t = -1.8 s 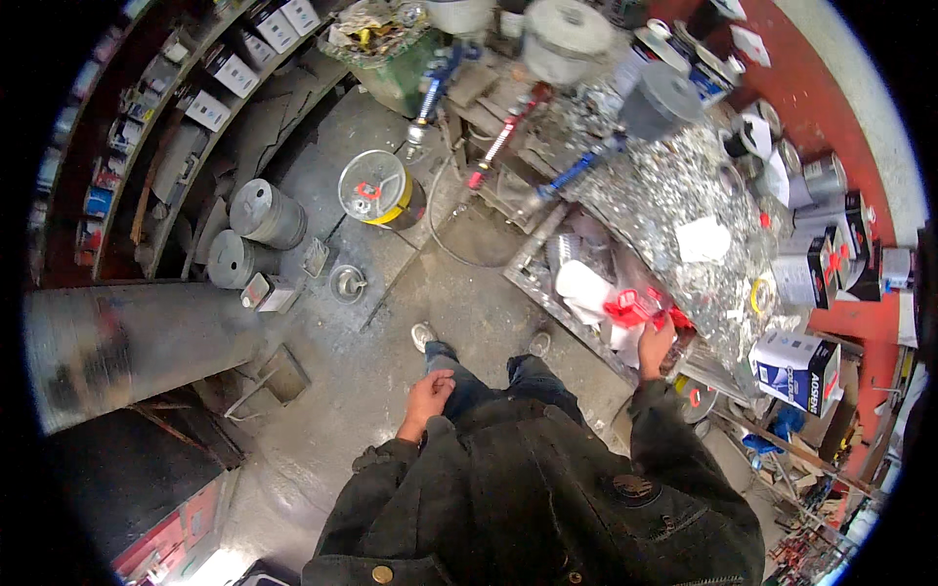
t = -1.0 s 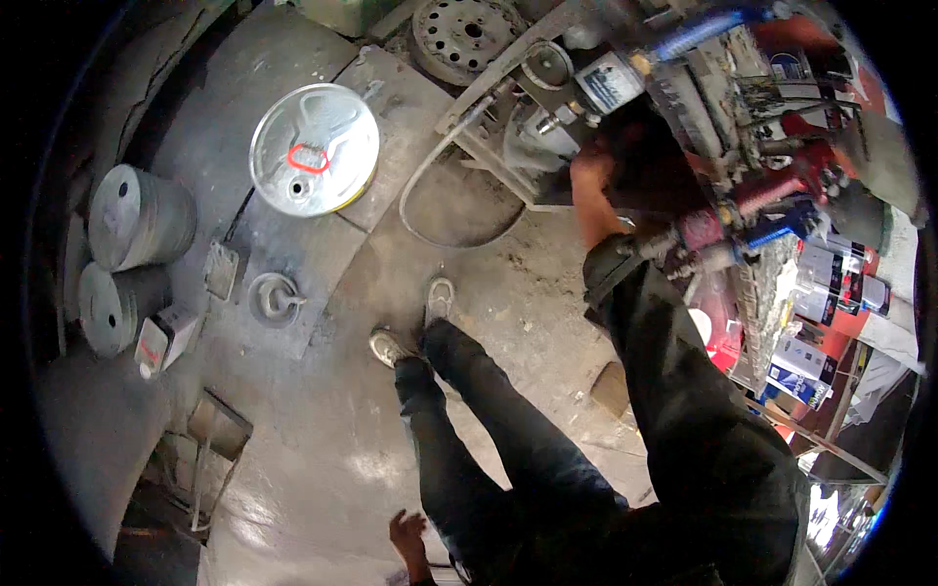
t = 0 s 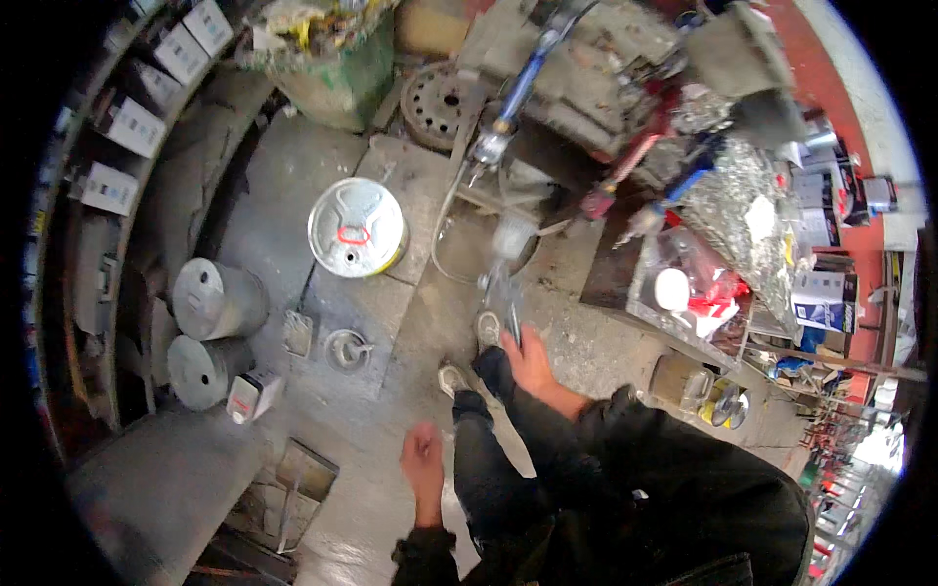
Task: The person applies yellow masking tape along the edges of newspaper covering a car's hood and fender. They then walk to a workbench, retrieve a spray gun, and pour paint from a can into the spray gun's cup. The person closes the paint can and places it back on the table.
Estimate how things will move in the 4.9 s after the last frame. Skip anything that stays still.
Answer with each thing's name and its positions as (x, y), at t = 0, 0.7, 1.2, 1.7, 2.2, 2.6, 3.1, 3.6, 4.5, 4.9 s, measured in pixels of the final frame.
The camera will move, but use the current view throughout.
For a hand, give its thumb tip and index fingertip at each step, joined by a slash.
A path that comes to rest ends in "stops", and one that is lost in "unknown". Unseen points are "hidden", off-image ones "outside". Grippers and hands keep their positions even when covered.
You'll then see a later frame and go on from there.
small silver spray gun with cup: (506, 274) (695, 406) (792, 345) (801, 304) (797, 295) (792, 303) (800, 304) (782, 319) (792, 282) (798, 292)
round gray spray cup lid: (514, 223) (726, 377) (810, 325) (837, 295) (824, 277) (812, 288) (836, 286) (785, 224) (741, 195) (741, 195)
left hand: (440, 436)/(428, 427) (737, 406)/(763, 364) (812, 354)/(823, 337) (820, 299)/(830, 288) (819, 290)/(803, 261) (813, 269)/(788, 281) (820, 298)/(828, 279) (780, 238)/(770, 210) (710, 245)/(705, 216) (734, 260)/(731, 242)
right hand: (506, 334)/(516, 336) (653, 425)/(666, 387) (762, 360)/(769, 329) (772, 321)/(784, 295) (770, 324)/(790, 299) (768, 329)/(789, 304) (766, 324)/(784, 300) (775, 324)/(791, 311) (787, 318)/(798, 294) (795, 325)/(807, 301)

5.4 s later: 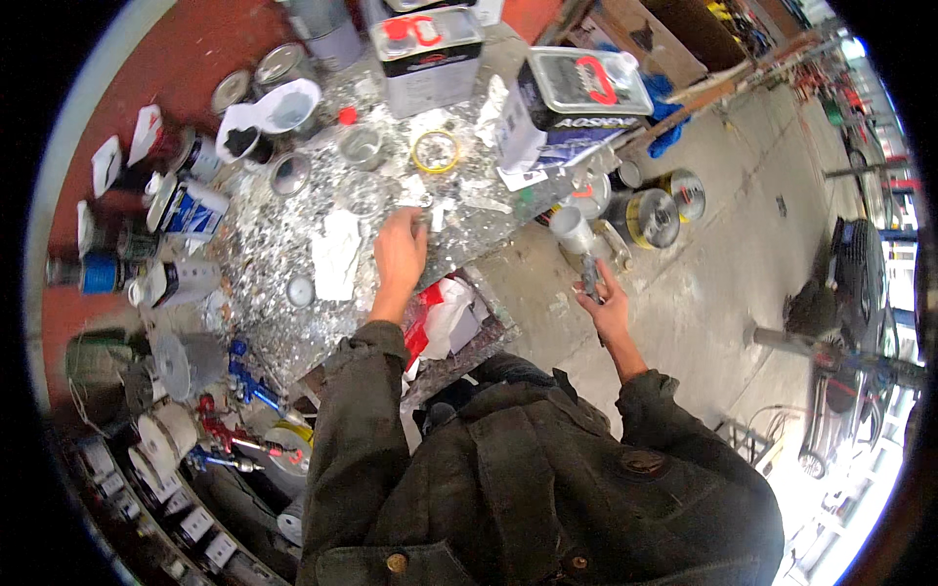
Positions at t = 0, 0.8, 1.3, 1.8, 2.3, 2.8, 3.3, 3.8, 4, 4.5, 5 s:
small silver spray gun with cup: (583, 255) (677, 380) (708, 405) (719, 421) (710, 427) (707, 422) (704, 424) (704, 425) (705, 427) (703, 431) (711, 432)
small metal air cap: (418, 223) (453, 185) (641, 321) (684, 395) (702, 413) (696, 412) (691, 414) (696, 418) (691, 421) (686, 424) (689, 412)
left hand: (420, 229)/(415, 216) (470, 193)/(462, 176) (643, 328)/(639, 314) (690, 390)/(683, 388) (707, 408)/(698, 412) (700, 413)/(695, 410) (695, 413)/(688, 407) (701, 414)/(697, 410) (695, 417)/(689, 417) (693, 422)/(681, 425) (688, 416)/(687, 412)
right hand: (580, 297)/(599, 260) (666, 383)/(659, 381) (713, 406)/(689, 418) (727, 426)/(704, 427) (721, 432)/(696, 432) (716, 425)/(690, 426) (713, 427)/(688, 429) (713, 430)/(688, 433) (714, 430)/(689, 432) (714, 436)/(688, 440) (718, 438)/(691, 440)

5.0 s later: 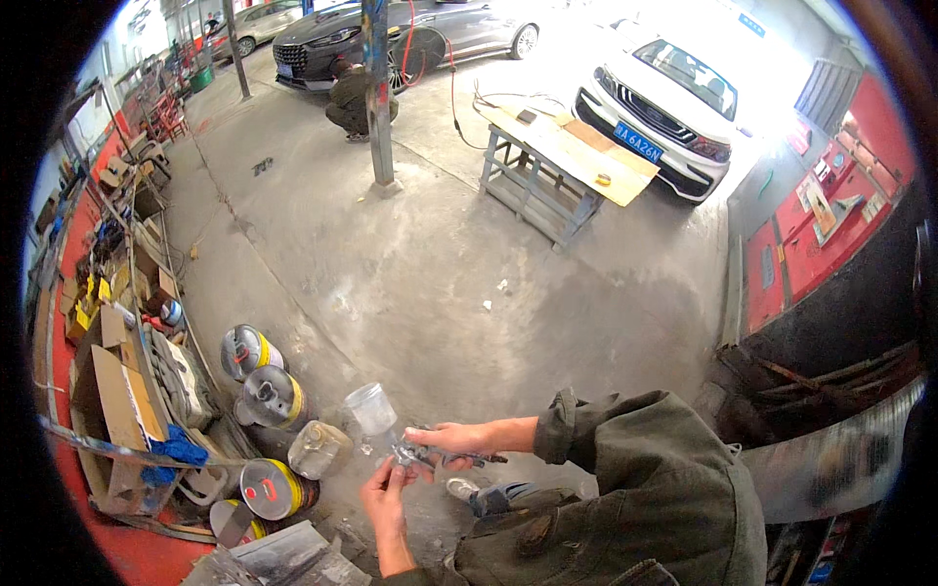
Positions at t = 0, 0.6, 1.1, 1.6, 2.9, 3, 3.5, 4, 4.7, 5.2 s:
small silver spray gun with cup: (403, 445) (404, 455) (411, 462) (412, 478) (373, 389) (365, 393) outside outside outside outside
small metal air cap: (396, 460) (392, 474) (403, 476) (412, 489) hidden hidden hidden hidden hidden hidden
left hand: (398, 467)/(398, 457) (402, 483)/(397, 479) (417, 486)/(406, 478) (427, 497)/(410, 498) outside outside (585, 572)/(585, 573) (593, 556)/(595, 554) (576, 552)/(581, 549) (575, 557)/(580, 562)
right hand: (408, 431)/(422, 471) (410, 441)/(424, 483) (417, 447)/(434, 485) (416, 458)/(439, 487) (379, 381)/(413, 387) (371, 384)/(401, 386) outside outside outside outside

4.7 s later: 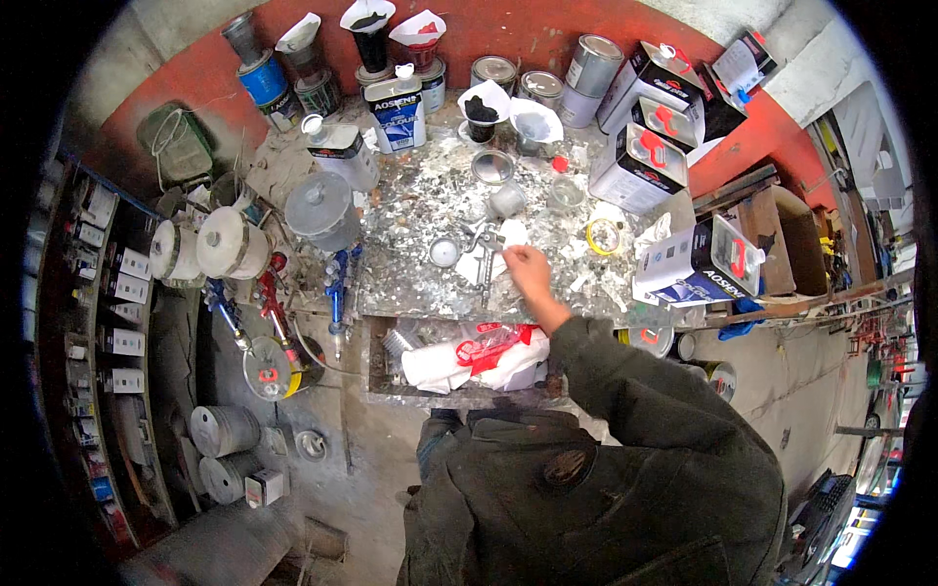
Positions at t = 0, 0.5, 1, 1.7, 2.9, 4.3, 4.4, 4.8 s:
clear plastic mixing cup: (563, 233) (563, 232) (425, 347) (180, 413) (154, 449) (134, 434) (132, 435) (116, 406)
paint can with gray pouring lid and handle: hidden hidden hidden hidden (87, 204) (70, 266) (69, 281) (72, 349)
left hand: (416, 515)/(406, 511) (423, 522)/(406, 512) (376, 511)/(353, 503) (238, 475)/(233, 470) (152, 448)/(160, 443) (135, 432)/(142, 429) (133, 432)/(139, 430) (125, 402)/(120, 405)
right hand: (506, 250)/(512, 256) (557, 224)/(577, 215) (419, 359)/(416, 318) (187, 430)/(185, 402) (90, 196)/(104, 198) (77, 242)/(81, 251) (76, 260)/(80, 268) (60, 307)/(70, 306)

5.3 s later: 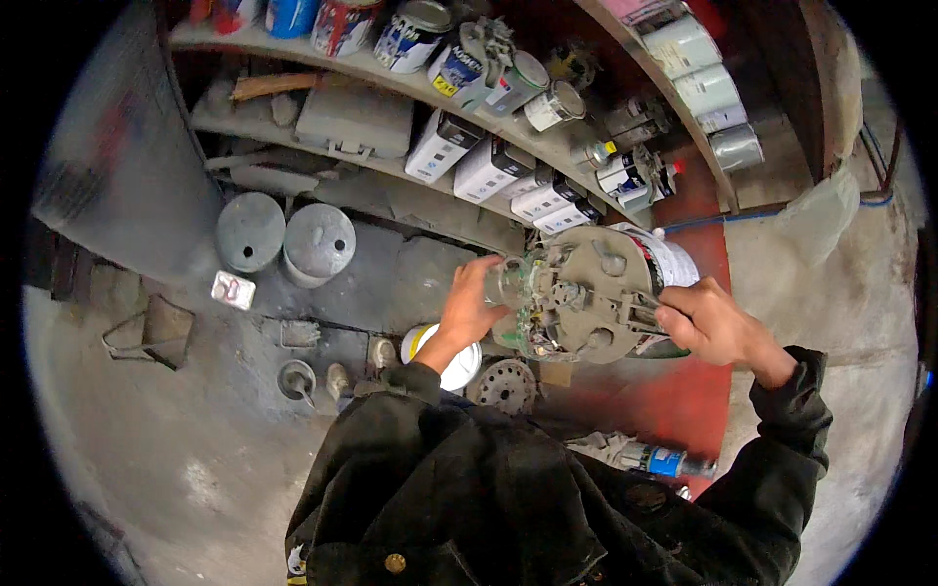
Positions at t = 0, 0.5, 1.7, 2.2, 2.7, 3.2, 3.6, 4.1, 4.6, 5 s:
clear plastic mixing cup: (507, 283) (521, 280) (530, 294) (523, 298) (527, 305) (524, 308) (523, 310) (524, 312) (524, 307) (515, 307)
paint can with gray pouring lid and handle: (608, 290) (606, 275) (616, 285) (608, 295) (610, 294) (616, 305) (620, 313) (622, 318) stops
left hand: (503, 310)/(496, 260) (520, 305)/(513, 258) (530, 319)/(522, 273) (519, 323)/(513, 277) (524, 327)/(521, 283) (525, 333)/(519, 288) (523, 334)/(519, 290) (521, 338)/(520, 291) (522, 334)/(518, 288) (510, 333)/(510, 287)
right hand: (662, 315)/(677, 321) (652, 329)/(676, 320) (662, 335)/(685, 329) (660, 319)/(677, 320) (665, 311)/(682, 316) (668, 314)/(683, 330) (675, 307)/(685, 333) (679, 305)/(688, 335) (702, 326)/(683, 339) (693, 314)/(681, 349)

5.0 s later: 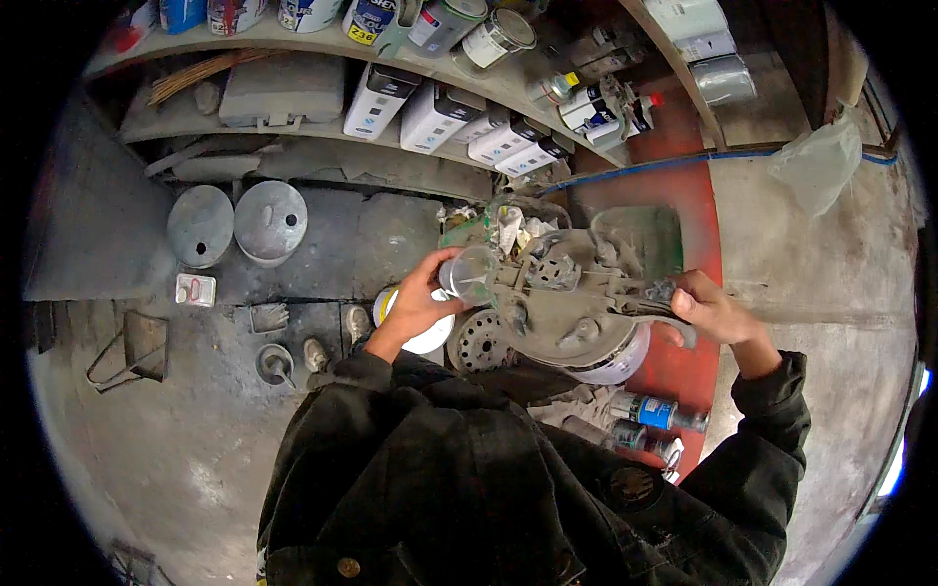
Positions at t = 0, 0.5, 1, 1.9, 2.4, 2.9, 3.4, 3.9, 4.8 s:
clear plastic mixing cup: (469, 275) (470, 275) (474, 268) (485, 271) (483, 272) (480, 270) (505, 250) (513, 195) (388, 205)
paint can with gray pouring lid and handle: (579, 305) (580, 295) (582, 293) (585, 292) (579, 289) (577, 284) (615, 279) (601, 289) (652, 148)
left hand: (466, 306)/(462, 253) (469, 307)/(458, 256) (474, 298)/(465, 248) (484, 302)/(479, 250) (484, 301)/(479, 249) (478, 299)/(472, 250) (503, 277)/(500, 230) (515, 220)/(503, 181) (398, 222)/(378, 178)
right hand: (679, 297)/(665, 330) (678, 294)/(667, 326) (659, 293)/(639, 296) (664, 297)/(660, 282) (646, 281)/(660, 313) (643, 276)/(659, 308) (674, 280)/(664, 313) (656, 290)/(639, 301) (687, 171)/(668, 168)

